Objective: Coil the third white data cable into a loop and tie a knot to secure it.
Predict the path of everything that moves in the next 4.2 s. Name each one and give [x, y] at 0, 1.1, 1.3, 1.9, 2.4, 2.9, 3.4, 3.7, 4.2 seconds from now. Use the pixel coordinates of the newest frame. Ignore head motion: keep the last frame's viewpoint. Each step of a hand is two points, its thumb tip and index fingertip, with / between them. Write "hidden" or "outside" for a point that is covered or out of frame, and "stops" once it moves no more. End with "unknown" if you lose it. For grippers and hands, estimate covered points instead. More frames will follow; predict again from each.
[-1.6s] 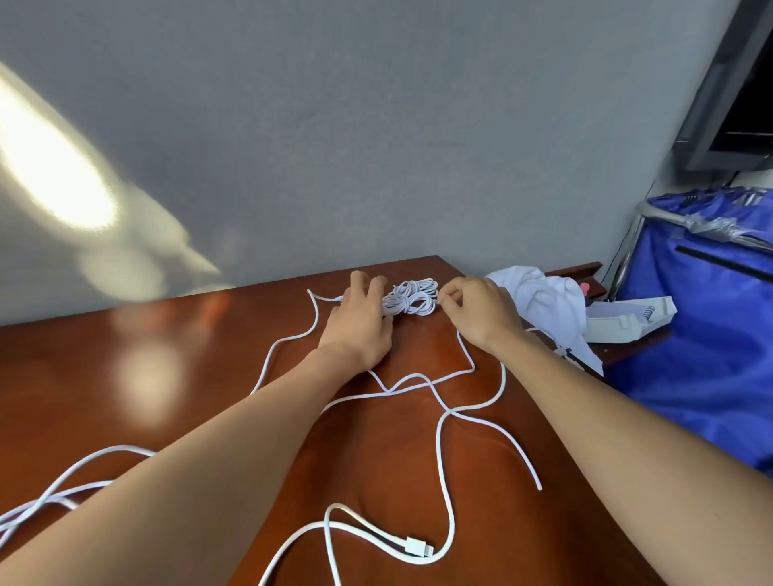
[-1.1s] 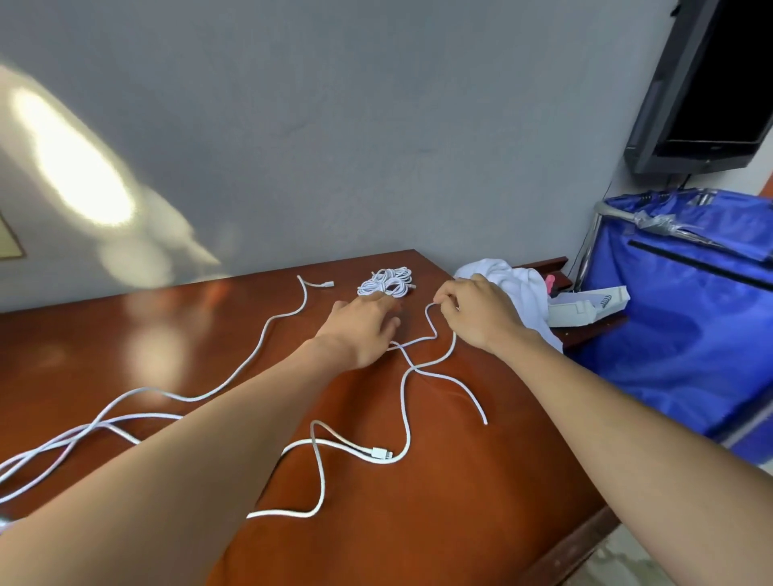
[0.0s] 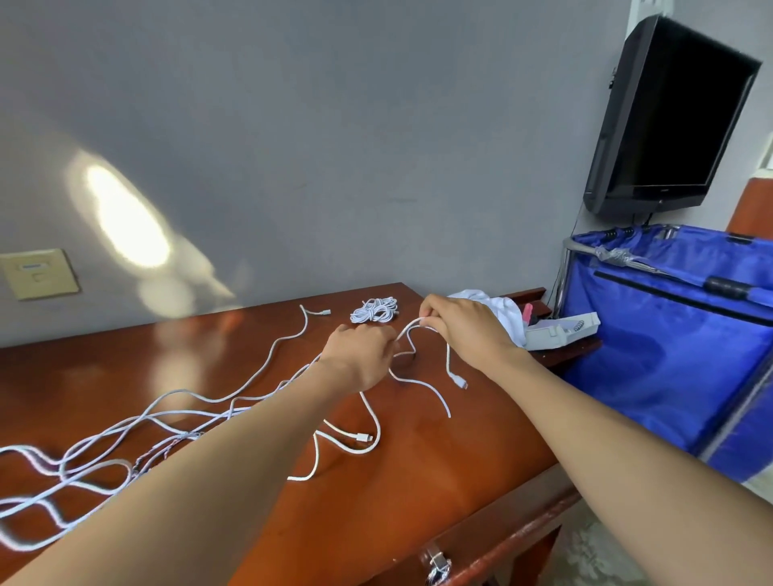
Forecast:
white data cable: [362, 362] [215, 318] [181, 334] [132, 343] [143, 353] [142, 393] [125, 367] stops
white data cable: [417, 324] [401, 361] stops
left hand: [394, 336]/[387, 348] [162, 338]/[163, 320] [131, 357]/[118, 346] [136, 391]/[121, 400] [101, 390]/[115, 392] [112, 403]/[113, 402] [88, 380]/[89, 411] [74, 386]/[97, 392] [66, 380]/[76, 404]
right hand: [423, 312]/[427, 308] [246, 317]/[248, 319] [207, 331]/[204, 333] [160, 345]/[154, 346] [158, 365]/[144, 361] [156, 375]/[149, 375] [146, 369]/[151, 372] [158, 361]/[143, 355] [146, 379]/[133, 364]

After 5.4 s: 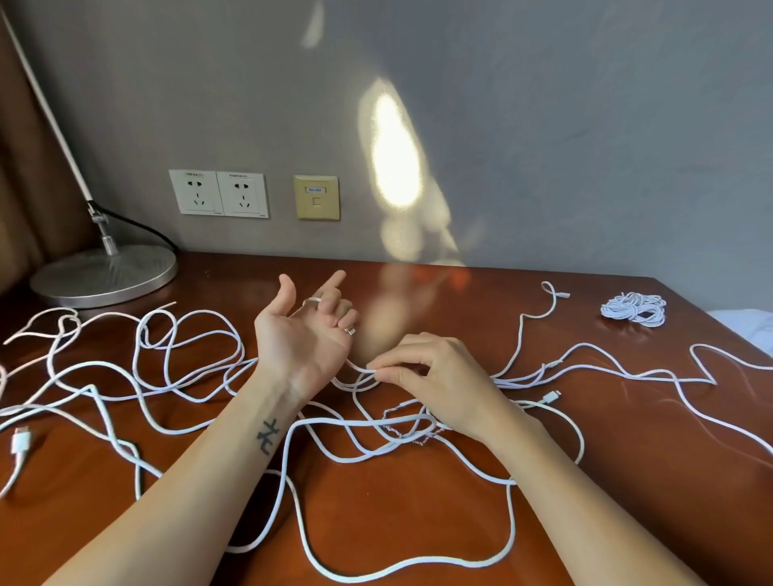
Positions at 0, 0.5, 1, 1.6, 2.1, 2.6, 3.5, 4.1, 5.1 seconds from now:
white data cable: [361, 370] [364, 358] [372, 363] [385, 334] [375, 307] [363, 297] [364, 360] [377, 340] [367, 326]
left hand: [299, 276]/[349, 273] [321, 282]/[356, 290] [352, 299]/[369, 309] [388, 343]/[394, 324] [366, 309]/[371, 352] [342, 304]/[352, 341] [324, 286]/[334, 271] [364, 305]/[374, 274] [376, 318]/[351, 354]
right hand: [378, 369]/[368, 363] [390, 356]/[381, 335] [401, 377]/[390, 369] [411, 330]/[408, 316] [405, 337]/[403, 331] [419, 327]/[407, 317] [394, 366]/[375, 355] [415, 337]/[412, 314] [422, 333]/[407, 314]

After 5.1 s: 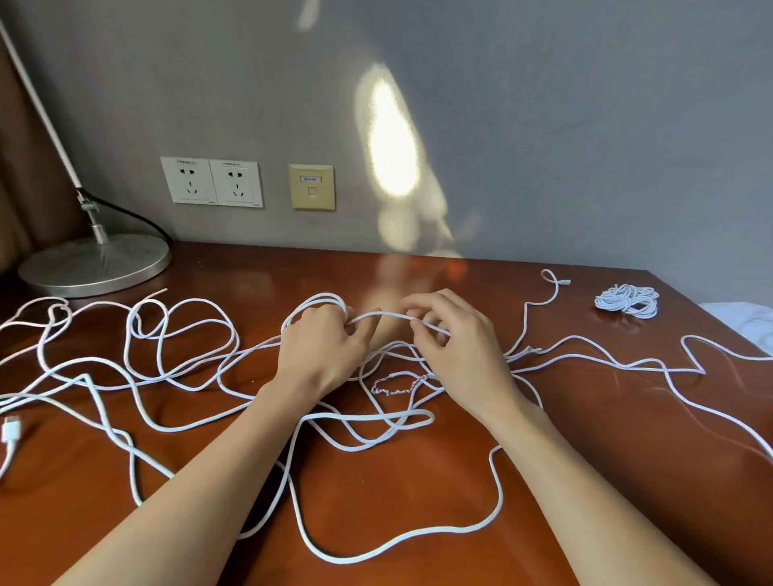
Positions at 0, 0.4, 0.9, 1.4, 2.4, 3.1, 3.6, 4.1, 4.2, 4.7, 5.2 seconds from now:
white data cable: [362, 315] [366, 308] [376, 303] [362, 302] [342, 322] [325, 291] [325, 292] [335, 295] [336, 294] [348, 308] [364, 301]
left hand: [372, 308]/[346, 344] [369, 300]/[337, 344] [373, 311]/[352, 346] [323, 289]/[307, 320] [320, 258]/[320, 234] [363, 283]/[356, 233] [363, 290]/[360, 244] [386, 315]/[369, 329] [391, 315]/[364, 336] [377, 306]/[338, 343] [371, 307]/[351, 354]
right hand: [417, 323]/[403, 304] [412, 312]/[414, 313] [412, 314]/[415, 321] [412, 339]/[401, 337] [403, 351]/[397, 352] [403, 339]/[392, 318] [410, 336]/[399, 296] [428, 309]/[411, 295] [429, 305]/[409, 296] [411, 310]/[406, 306] [443, 290]/[425, 289]

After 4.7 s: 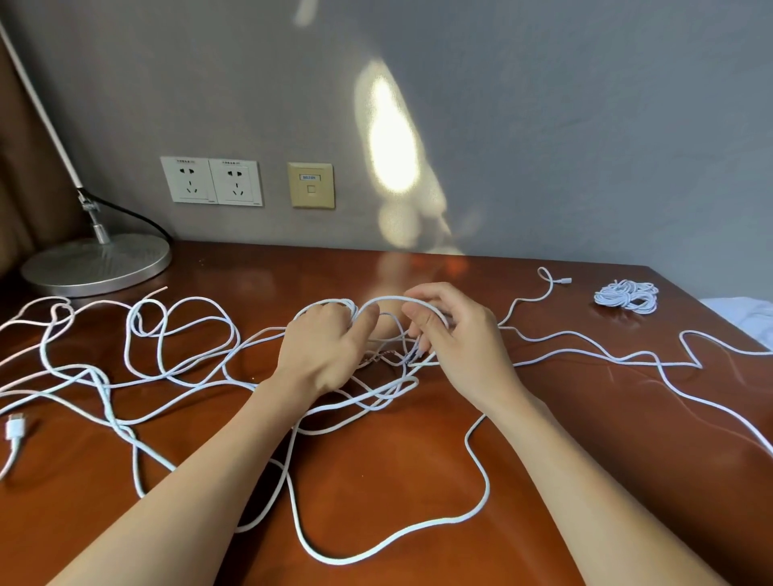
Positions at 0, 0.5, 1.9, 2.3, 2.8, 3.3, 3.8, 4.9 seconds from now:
white data cable: [347, 304] [363, 297] [317, 275] [330, 287] [319, 286] [324, 288] [328, 284] [349, 304]
left hand: [375, 303]/[337, 339] [369, 303]/[350, 350] [343, 270]/[366, 271] [368, 288]/[380, 283] [357, 287]/[364, 275] [367, 302]/[365, 307] [377, 303]/[349, 323] [389, 296]/[341, 341]
right hand: [409, 305]/[404, 302] [441, 286]/[423, 285] [383, 345]/[375, 307] [393, 338]/[386, 314] [405, 321]/[391, 301] [407, 333]/[398, 289] [428, 299]/[409, 300] [423, 291]/[450, 257]

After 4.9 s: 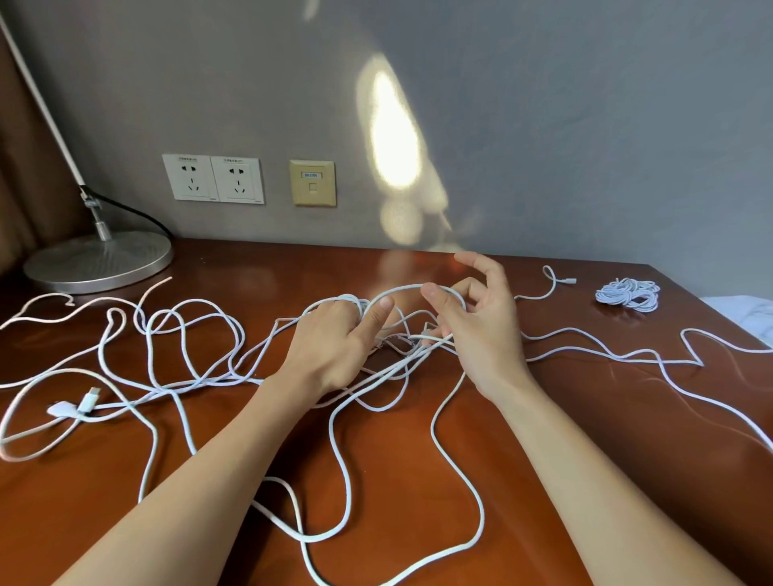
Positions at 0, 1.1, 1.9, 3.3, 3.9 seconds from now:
white data cable: [351, 301] [350, 293] [311, 293] [327, 281] [317, 282]
left hand: [391, 293]/[343, 338] [354, 282]/[333, 320] [278, 264]/[285, 285] [385, 289]/[346, 323] [366, 279]/[334, 321]
right hand: [425, 288]/[452, 255] [440, 289]/[428, 285] [397, 344]/[379, 331] [410, 314]/[404, 288] [430, 303]/[408, 293]

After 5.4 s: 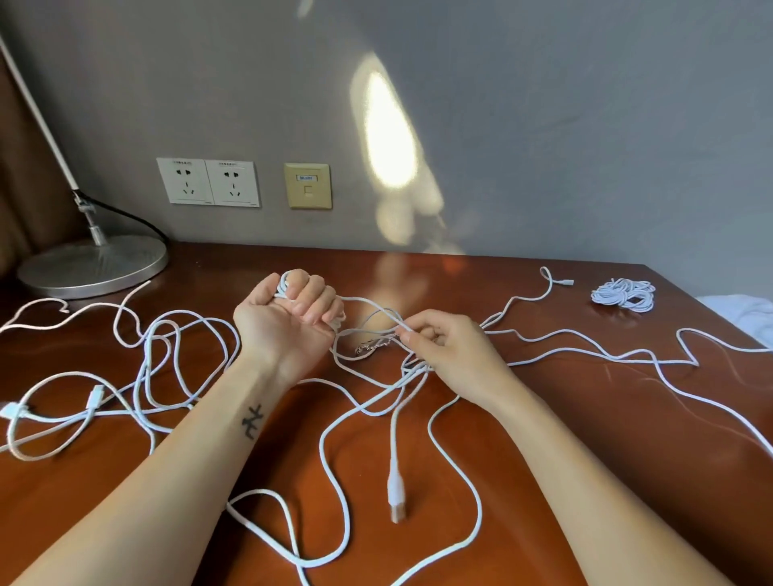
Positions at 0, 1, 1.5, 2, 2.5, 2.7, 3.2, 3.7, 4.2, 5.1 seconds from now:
white data cable: [309, 298] [308, 284] [327, 292] [361, 322] [377, 336] [381, 340] [380, 344] [381, 341] [389, 338] [399, 328]
left hand: [289, 279]/[286, 300] [330, 269]/[359, 288] [354, 276]/[358, 331] [339, 266]/[359, 345] [356, 270]/[365, 358] [356, 272]/[368, 361] [379, 284]/[369, 355] [373, 317]/[384, 325] [376, 306]/[383, 323] [392, 321]/[397, 307]
right hand: [403, 329]/[396, 332] [398, 317]/[392, 293] [412, 312]/[400, 288] [410, 306]/[400, 293] [410, 308]/[380, 320] [405, 312]/[419, 345] [410, 311]/[407, 338] [418, 309]/[393, 302] [397, 318]/[388, 310] [419, 308]/[414, 311]

